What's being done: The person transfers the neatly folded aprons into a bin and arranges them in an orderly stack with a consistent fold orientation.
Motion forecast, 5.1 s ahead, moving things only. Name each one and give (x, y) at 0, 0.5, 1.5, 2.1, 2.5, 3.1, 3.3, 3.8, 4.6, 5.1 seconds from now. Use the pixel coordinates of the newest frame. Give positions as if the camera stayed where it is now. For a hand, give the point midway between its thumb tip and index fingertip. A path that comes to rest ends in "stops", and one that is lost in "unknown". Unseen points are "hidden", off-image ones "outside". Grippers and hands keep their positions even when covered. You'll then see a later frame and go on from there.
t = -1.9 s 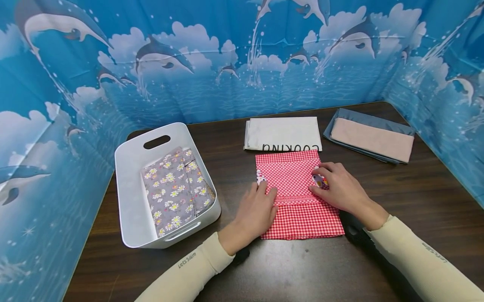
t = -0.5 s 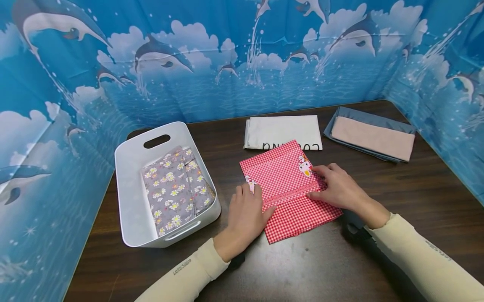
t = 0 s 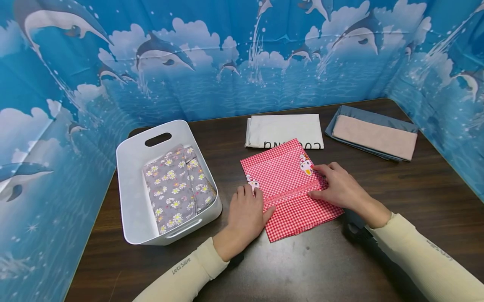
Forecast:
left hand: (259, 199) (261, 198) (250, 185) (255, 187) (255, 186) (257, 191) stops
right hand: (305, 180) (306, 183) (305, 182) (304, 180) (302, 181) (302, 191) stops

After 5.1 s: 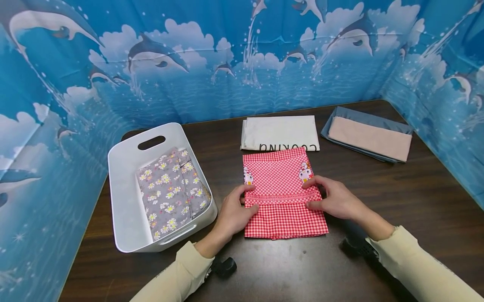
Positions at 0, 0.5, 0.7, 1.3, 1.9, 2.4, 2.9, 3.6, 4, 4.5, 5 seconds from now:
red gingham apron: (281, 190) (282, 190) (282, 191) (278, 184) (277, 181) (272, 170) (260, 165) (231, 163) (214, 165) (204, 170) (202, 172)
left hand: (251, 196) (250, 195) (249, 193) (244, 186) (244, 183) (238, 171) (225, 166) (192, 162) (173, 166) (163, 171) (160, 175)
right hand: (297, 195) (296, 195) (296, 193) (295, 186) (295, 182) (293, 172) (282, 166) (256, 161) (239, 162) (229, 167) (227, 169)

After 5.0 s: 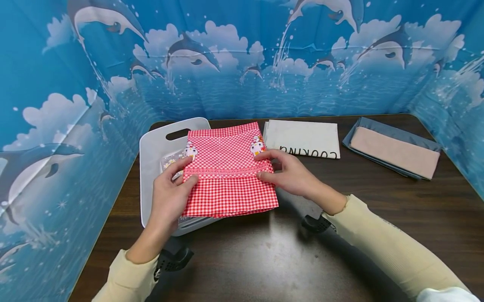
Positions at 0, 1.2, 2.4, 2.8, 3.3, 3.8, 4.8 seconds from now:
red gingham apron: (227, 166) (186, 153) (178, 162) stops
left hand: (188, 164) (147, 151) (140, 163) (141, 164) stops
right hand: (250, 165) (213, 149) (203, 152) stops

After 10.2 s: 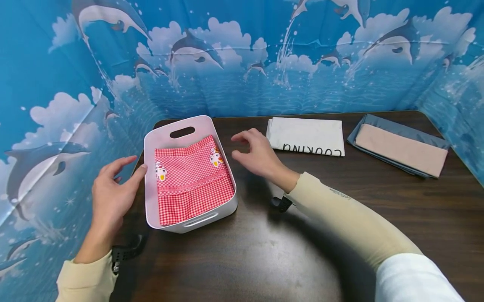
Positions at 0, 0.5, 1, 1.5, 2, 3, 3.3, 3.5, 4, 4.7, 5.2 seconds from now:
white apron with COOKING lettering: (306, 136) (305, 137) (304, 135) (305, 135) (305, 138) (306, 156) (302, 157) (300, 158) (300, 166) stops
left hand: (134, 160) (181, 167) (236, 188) (280, 200) (288, 177) (284, 168) (287, 169) (285, 170) (280, 173) stops
right hand: (227, 146) (264, 148) (305, 146) (318, 151) (318, 157) (306, 183) (314, 171) (313, 173) (306, 182) (306, 171) (305, 172)

